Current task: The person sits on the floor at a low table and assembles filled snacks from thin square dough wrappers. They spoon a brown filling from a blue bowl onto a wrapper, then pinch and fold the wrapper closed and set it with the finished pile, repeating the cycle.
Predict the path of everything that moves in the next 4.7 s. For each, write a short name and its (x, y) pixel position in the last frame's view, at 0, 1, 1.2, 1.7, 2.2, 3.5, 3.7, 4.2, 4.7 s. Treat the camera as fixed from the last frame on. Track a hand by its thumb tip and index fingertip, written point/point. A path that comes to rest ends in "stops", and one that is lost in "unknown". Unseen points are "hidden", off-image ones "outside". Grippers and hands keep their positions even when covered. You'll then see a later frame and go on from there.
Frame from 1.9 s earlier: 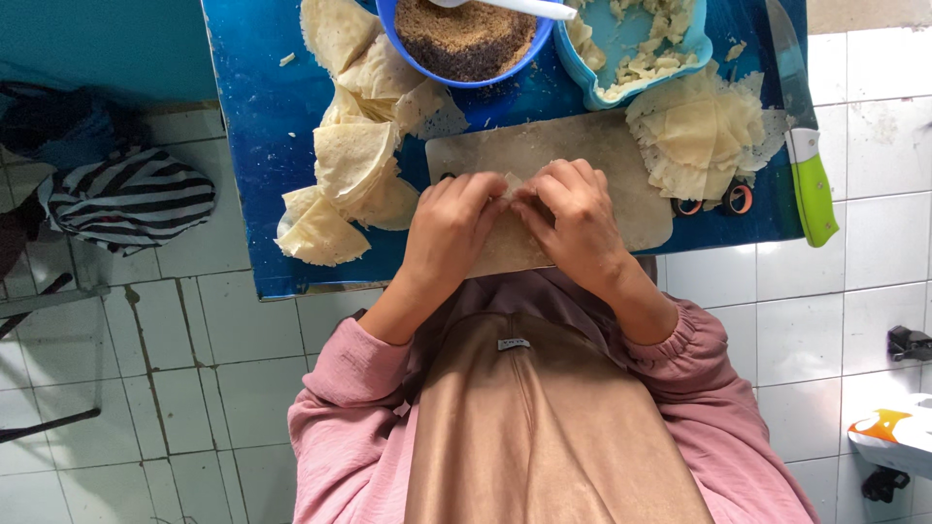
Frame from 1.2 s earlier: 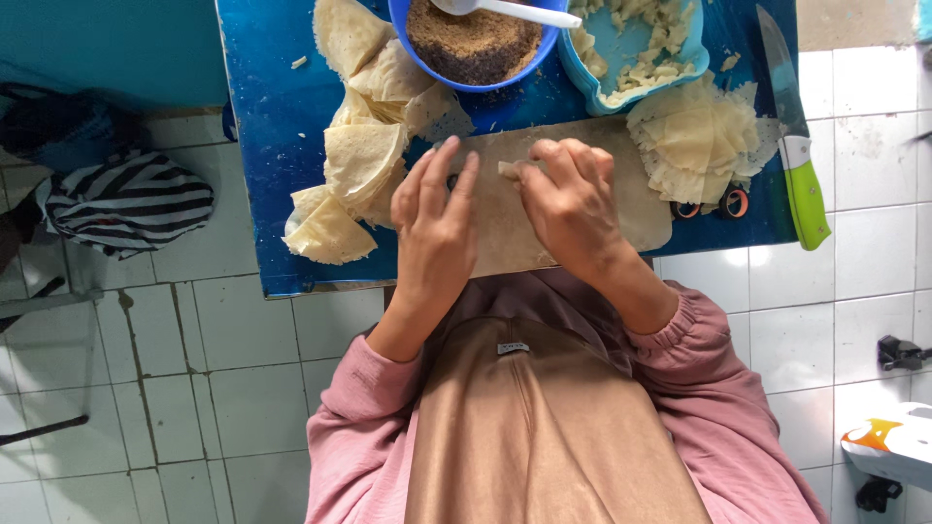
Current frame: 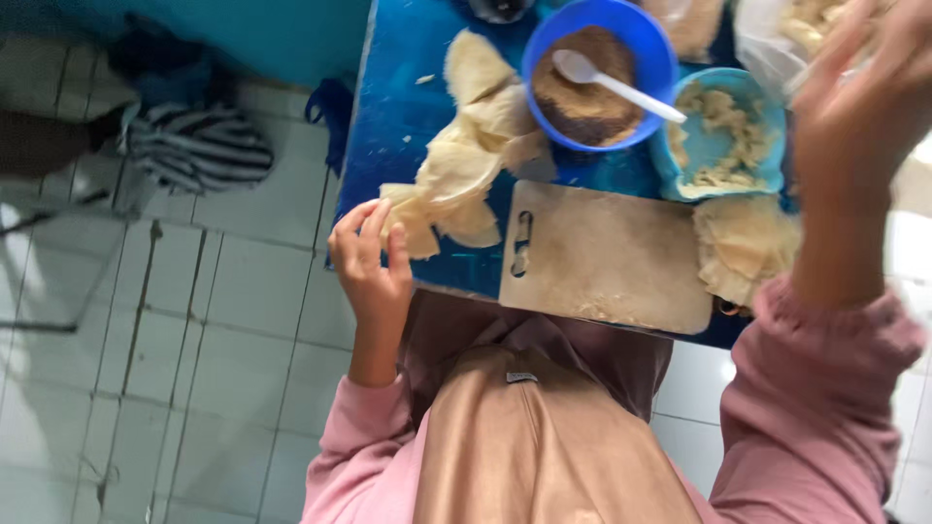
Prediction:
small stack of dough wrappers: (403, 218) (468, 274) (482, 329) (498, 346) (502, 319) (508, 292) (498, 293) (535, 315) (525, 314)
thin dough wrapper: hidden hidden hidden (549, 341) (544, 321) (592, 216) stops
left hand: (399, 226)/(388, 203) (468, 284)/(482, 213) (482, 325)/(504, 275) (500, 325)/(518, 312) (524, 313)/(528, 299) (503, 269)/(528, 225) (488, 261)/(516, 231) (475, 271)/(552, 243) (515, 291)/(545, 253)

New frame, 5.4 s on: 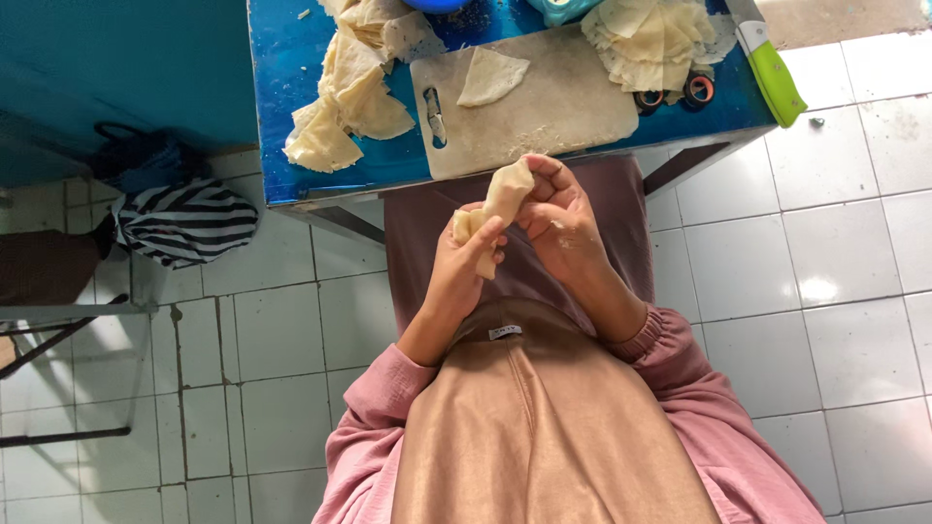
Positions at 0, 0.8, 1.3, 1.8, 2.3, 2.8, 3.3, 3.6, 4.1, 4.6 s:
small stack of dough wrappers: (470, 233) (483, 122) (457, 172) (464, 188) (496, 112) (451, 158) (468, 172) (473, 175) (479, 183) (478, 191)
thin dough wrapper: (507, 191) (495, 90) (499, 80) stops
thin dough wrapper: hidden hidden hidden (509, 167) (512, 116) (515, 100) stops
left hand: (491, 224)/(488, 208) (494, 117)/(477, 113) (425, 145)/(464, 110) (501, 180)/(496, 166) (503, 113)/(491, 106) (397, 131)/(462, 97) (439, 148)/(471, 104) (437, 154)/(474, 111) (470, 169)/(478, 122) (471, 169)/(491, 137)
right hand: (535, 204)/(534, 163) (520, 90)/(516, 68) (475, 163)/(481, 140) (518, 159)/(521, 125) (523, 105)/(532, 90) (474, 163)/(479, 147) (475, 182)/(477, 170) (476, 184)/(479, 173) (491, 179)/(486, 178) (501, 180)/(497, 175)

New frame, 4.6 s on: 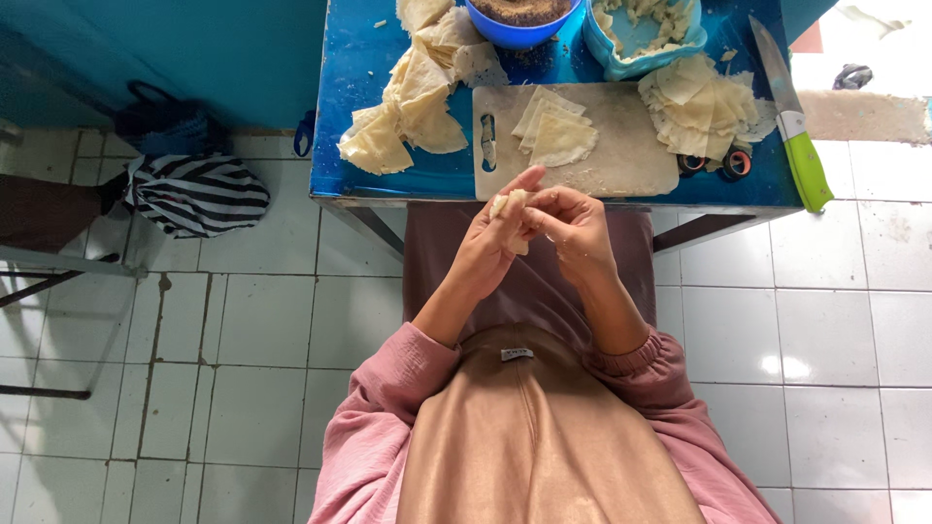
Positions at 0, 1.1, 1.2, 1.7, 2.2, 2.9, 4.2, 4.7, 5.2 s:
small stack of dough wrappers: (508, 215) (533, 199) (537, 201) (502, 204) (509, 221) (501, 228) (504, 205) (510, 217) (509, 264)
thin dough wrapper: hidden (564, 175) (561, 167) (556, 155) stops
thin dough wrapper: hidden hidden hidden hidden hidden (548, 221) (554, 176) stops
left hand: (507, 194)/(530, 167) (545, 191)/(536, 187) (546, 192)/(535, 190) (474, 171)/(516, 150) (490, 191)/(518, 159) (533, 221)/(530, 216) (474, 171)/(517, 147) (512, 205)/(523, 161) (524, 261)/(526, 244)
right hand: (532, 209)/(529, 204) (583, 165)/(596, 138) (576, 158)/(582, 131) (559, 178)/(564, 164) (548, 210)/(546, 199) (565, 214)/(571, 193) (555, 169)/(559, 159) (536, 215)/(532, 211) (558, 254)/(553, 224)

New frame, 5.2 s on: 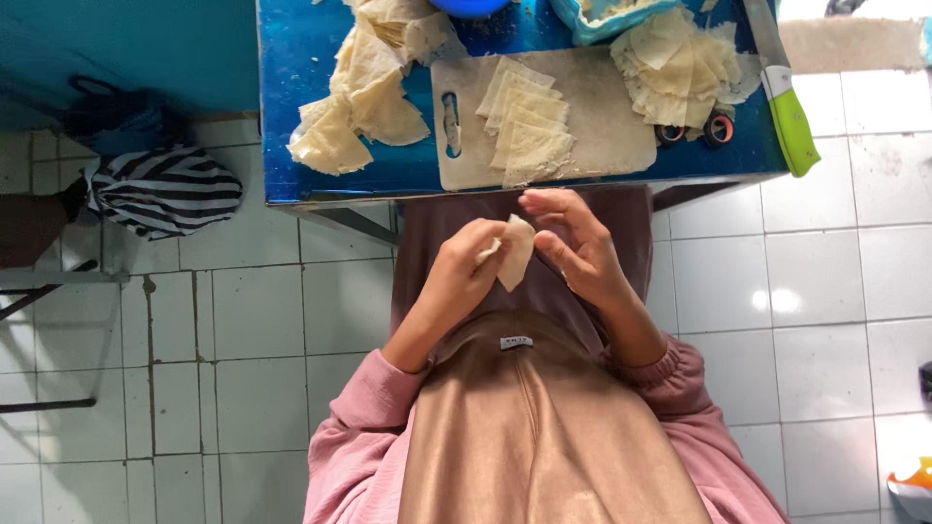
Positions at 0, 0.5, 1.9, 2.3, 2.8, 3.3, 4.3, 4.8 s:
small stack of dough wrappers: (489, 250) (493, 180) (484, 158) (533, 192) (523, 198) (522, 168) stops
thin dough wrapper: (515, 252) (534, 187) (522, 151) stops
left hand: (504, 246)/(505, 228) (521, 188)/(506, 168) (471, 143)/(498, 107) (517, 193)/(519, 171) (515, 210)/(514, 199) (510, 189)/(500, 175) (508, 193)/(498, 174) (462, 154)/(457, 148)
right hand: (538, 237)/(531, 206) (558, 183)/(562, 179) (553, 189)/(549, 165) (548, 204)/(549, 190) (545, 201)/(546, 177) (542, 169)/(538, 152) (536, 182)/(536, 166) (595, 122)/(589, 98)

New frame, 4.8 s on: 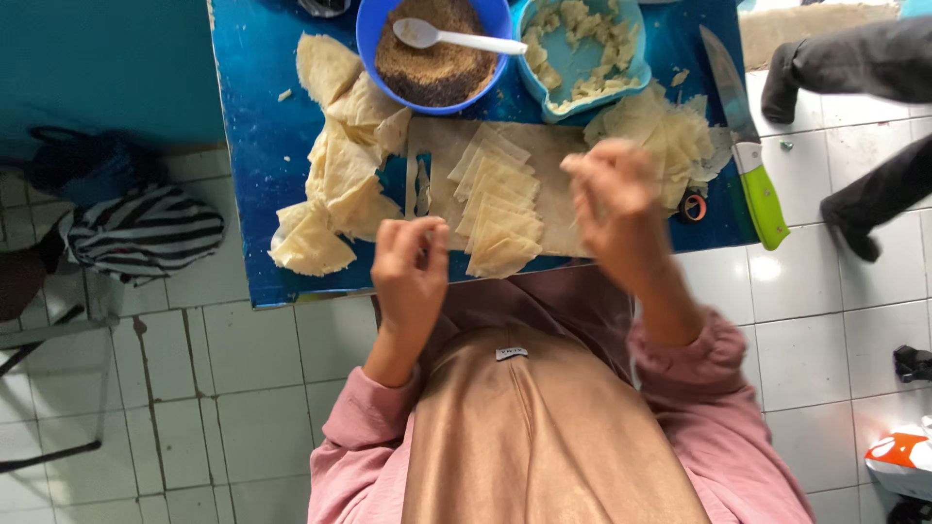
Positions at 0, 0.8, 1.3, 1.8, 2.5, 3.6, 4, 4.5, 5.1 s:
left hand: (443, 227)/(439, 222) (417, 196)/(412, 193) (426, 195)/(421, 192) (457, 215)/(450, 212) (489, 267)/(492, 256) (496, 267)/(497, 252) (495, 269)/(499, 253) (496, 272)/(500, 255) (499, 230)/(489, 207)
right hand: (573, 188)/(566, 169) (601, 65)/(586, 24) (603, 69)/(608, 45) (612, 145)/(569, 140) (555, 239)/(514, 231) (556, 219)/(502, 205) (566, 201)/(528, 186) (554, 215)/(504, 213) (549, 185)/(498, 184)

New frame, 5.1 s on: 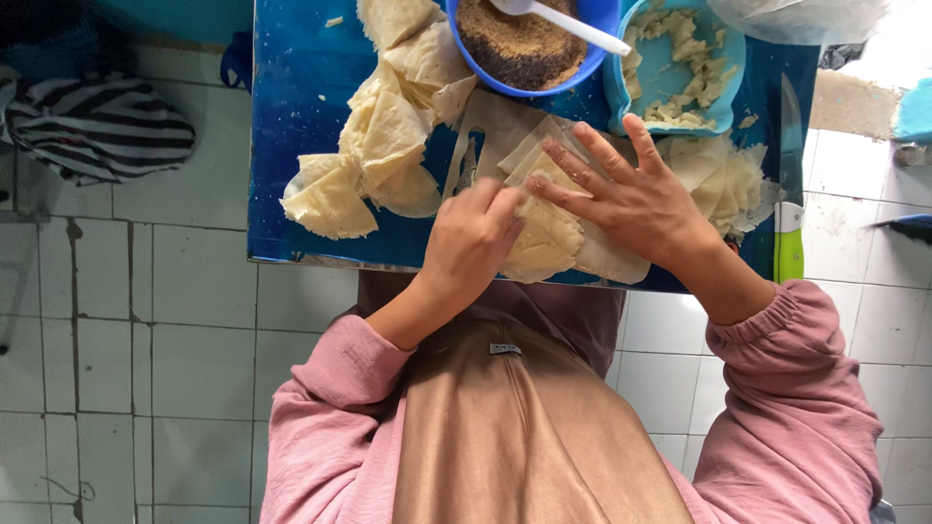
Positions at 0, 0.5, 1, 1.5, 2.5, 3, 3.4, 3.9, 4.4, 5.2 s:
white plastic spoon: (565, 22) (565, 22) (565, 22) (565, 22) (565, 22) (565, 22) outside outside outside (703, 257)
small stack of dough wrappers: (539, 258) (539, 258) (539, 258) (539, 258) (544, 272) (628, 240) (627, 228) hidden hidden (610, 239)
left hand: (517, 223)/(514, 197) (514, 221)/(516, 177) (516, 220)/(517, 173) (512, 216)/(516, 166) (493, 188)/(503, 148) (574, 242)/(564, 234) (587, 227)/(587, 223) (604, 225)/(602, 219) (601, 225)/(600, 221) (563, 206)/(565, 196)
right hand: (579, 190)/(529, 175) (593, 155)/(533, 130) (603, 137)/(583, 103) (639, 127)/(639, 121) (553, 261)/(561, 254) (630, 218)/(639, 208) (602, 25)/outside outside outside (708, 233)/(677, 226)

